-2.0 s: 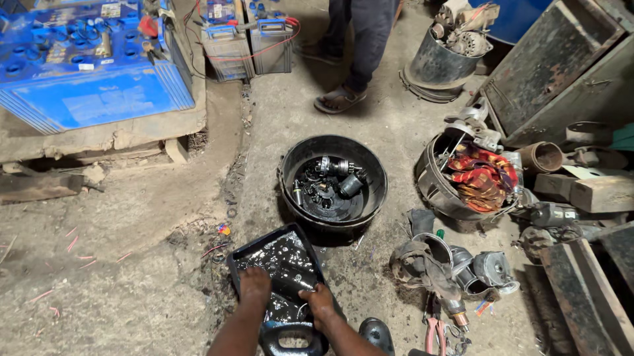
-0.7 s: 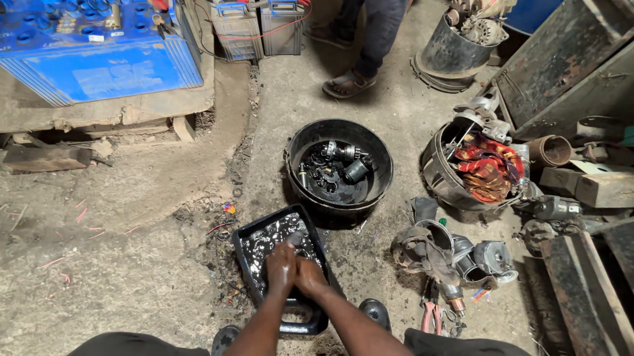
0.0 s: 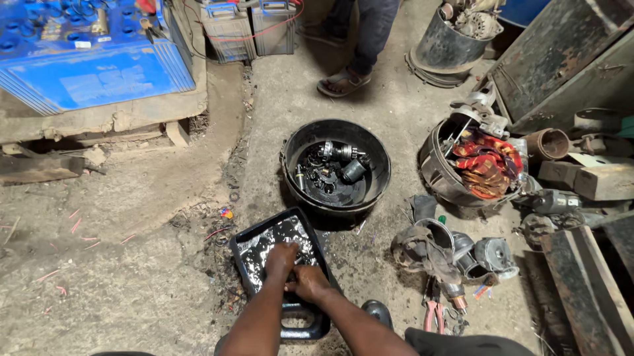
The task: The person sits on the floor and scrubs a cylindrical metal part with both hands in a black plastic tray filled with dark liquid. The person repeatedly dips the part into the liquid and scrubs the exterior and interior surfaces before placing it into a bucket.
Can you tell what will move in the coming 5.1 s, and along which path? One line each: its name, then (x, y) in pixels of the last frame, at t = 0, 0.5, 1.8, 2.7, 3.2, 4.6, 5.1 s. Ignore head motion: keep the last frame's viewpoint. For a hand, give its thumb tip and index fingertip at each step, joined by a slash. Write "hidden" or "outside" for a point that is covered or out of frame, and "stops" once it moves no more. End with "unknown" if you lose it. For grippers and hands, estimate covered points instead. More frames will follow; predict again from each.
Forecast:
black cylindrical metal motor housing: (292, 276) (290, 268) (288, 279) (281, 282) (280, 293) (282, 261) (279, 257)
left hand: (294, 242)/(291, 248) (275, 254)/(275, 261) (266, 266)/(268, 266) (253, 274)/(253, 271) (278, 256)/(279, 258) (265, 274)/(263, 265) (257, 270)/(251, 271)
right hand: (288, 287)/(291, 278) (286, 294)/(292, 282) (282, 294)/(292, 281) (285, 289)/(288, 284) (279, 305)/(286, 297) (281, 268)/(281, 271) (294, 258)/(293, 264)

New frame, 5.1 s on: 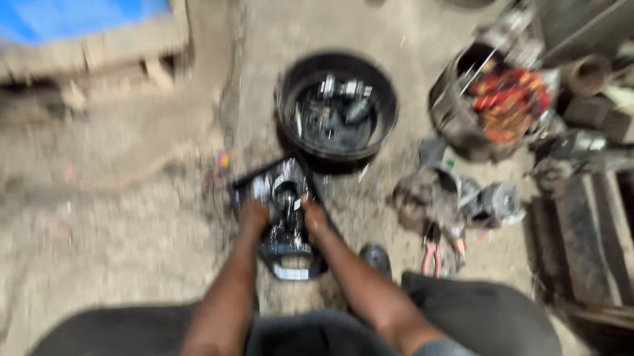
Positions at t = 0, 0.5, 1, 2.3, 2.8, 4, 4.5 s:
small dark grey scrubbing rag: (271, 211) (274, 208) (275, 213) (257, 210) hidden (312, 223) (299, 229)
left hand: (266, 208)/(261, 209) (280, 215)/(259, 204) (280, 219)/(272, 212) (262, 224)/(254, 209) (272, 240)/(267, 236) (290, 199)/(283, 205) (301, 213)/(300, 216)
right hand: (302, 197)/(302, 203) (296, 211)/(280, 219) (287, 211)/(277, 219) (305, 207)/(283, 216) (298, 224)/(289, 222) (318, 217)/(313, 216) (300, 219)/(302, 220)

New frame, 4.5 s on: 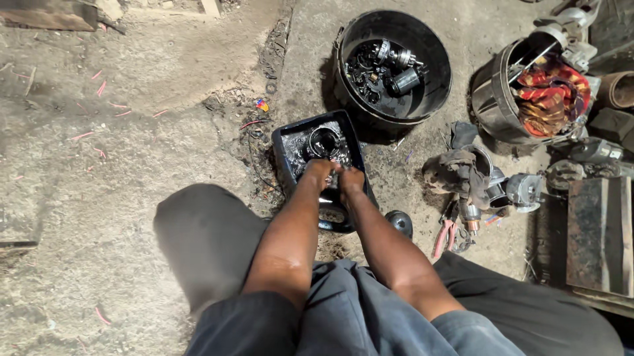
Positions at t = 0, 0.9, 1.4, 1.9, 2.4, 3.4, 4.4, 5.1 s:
small dark grey scrubbing rag: (335, 178) (334, 179) (352, 173) (343, 171) (350, 174) hidden (349, 168) (348, 159)
left hand: (339, 164)/(336, 167) (335, 166)/(324, 166) (334, 167)/(330, 169) (337, 168)/(334, 170) (335, 173)/(335, 169) (327, 174)/(327, 166) (334, 162)/(331, 164) (321, 153)/(308, 148)
right hand: (338, 169)/(339, 171) (336, 197)/(334, 186) (354, 175)/(357, 167) (350, 166)/(341, 174) (338, 181)/(344, 176) (337, 197)/(342, 187) (347, 173)/(348, 166) (354, 164)/(355, 161)

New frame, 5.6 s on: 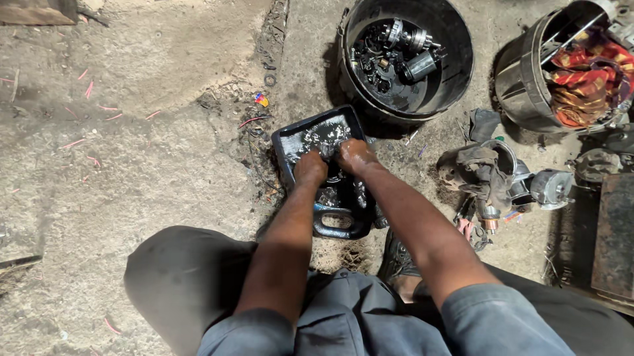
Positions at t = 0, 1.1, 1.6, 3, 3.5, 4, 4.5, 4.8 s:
black cylindrical metal motor housing: (331, 163) (334, 163) (329, 160) (329, 155) (326, 151) (321, 156) (338, 119) (358, 117)
small dark grey scrubbing rag: (334, 148) (353, 153) hidden (358, 153) hidden hidden hidden hidden
left hand: (319, 163)/(318, 157) (322, 162)/(317, 157) (320, 159)/(308, 153) (321, 154)/(312, 154) (318, 156)/(315, 155) (316, 171)/(303, 140) (333, 132)/(319, 107) (333, 95)/(330, 89)
right hand: (335, 153)/(340, 154) (352, 160)/(360, 154) (353, 193)/(345, 184) (358, 162)/(357, 157) (345, 173)/(353, 142) (312, 179)/(326, 135) (334, 135)/(345, 101) (371, 101)/(361, 88)

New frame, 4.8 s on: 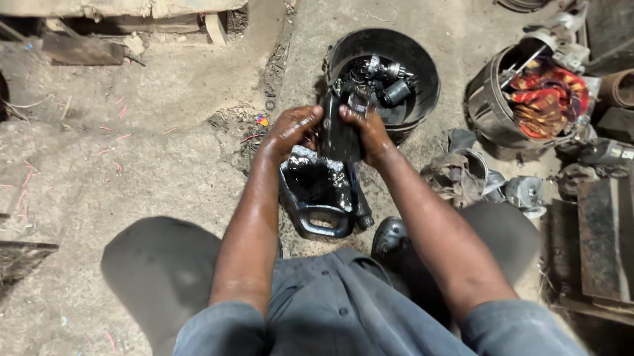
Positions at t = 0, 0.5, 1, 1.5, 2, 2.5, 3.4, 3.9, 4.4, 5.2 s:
black cylindrical metal motor housing: (340, 127) (331, 138) (323, 140) (323, 140) (326, 127) (322, 133) (321, 132) (326, 130) (318, 128) (322, 113)
small dark grey scrubbing rag: hidden hidden hidden hidden (323, 142) (311, 163) (321, 170) (326, 173) (338, 174) hidden
left hand: (318, 109)/(321, 110) (301, 167)/(305, 165) (316, 160)/(317, 157) (293, 153)/(293, 152) (327, 157)/(328, 153) (321, 158)/(327, 143) (313, 158)/(311, 166) (320, 159)/(323, 165) (328, 143)/(328, 136) (327, 136)/(327, 132)
right hand: (343, 110)/(342, 108) (357, 109)/(326, 115) (345, 113)/(316, 120) (351, 119)/(324, 121) (354, 114)/(324, 117) (345, 113)/(330, 107) (341, 115)/(317, 112) (352, 115)/(322, 107) (338, 110)/(315, 109) (352, 100)/(326, 94)

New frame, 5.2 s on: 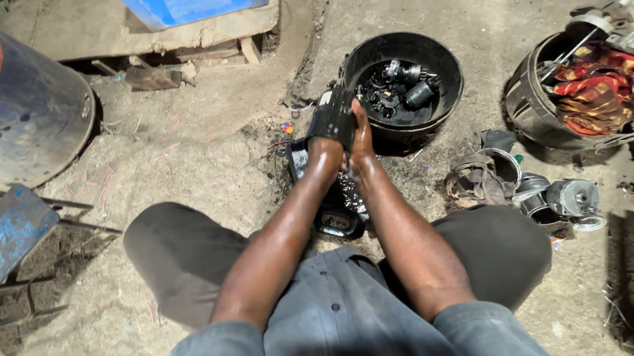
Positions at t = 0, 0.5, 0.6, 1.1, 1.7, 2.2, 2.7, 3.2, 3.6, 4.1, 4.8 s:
black cylindrical metal motor housing: (333, 118) (324, 126) (317, 133) (326, 133) (325, 124) (319, 130) (321, 123) (327, 124) (335, 118) (332, 117) (326, 116)
small dark grey scrubbing rag: hidden hidden hidden hidden (336, 162) (335, 164) (333, 165) (330, 154) (326, 144) (324, 144) (344, 152)
left hand: (342, 140)/(344, 137) (331, 150)/(330, 148) (327, 152)/(326, 152) (336, 152)/(337, 144) (327, 149)/(329, 152) (335, 142)/(336, 137) (319, 135)/(328, 133) (338, 147)/(340, 150) (328, 142)/(335, 145) (330, 146)/(331, 139) (326, 144)/(326, 142)
right hand: (357, 103)/(339, 101) (336, 110)/(321, 113) (329, 113)/(323, 113) (339, 117)/(325, 118) (343, 112)/(330, 112) (318, 119)/(340, 102) (340, 112)/(313, 118) (343, 111)/(330, 109) (361, 108)/(338, 110) (356, 104)/(334, 108) (352, 105)/(336, 104)

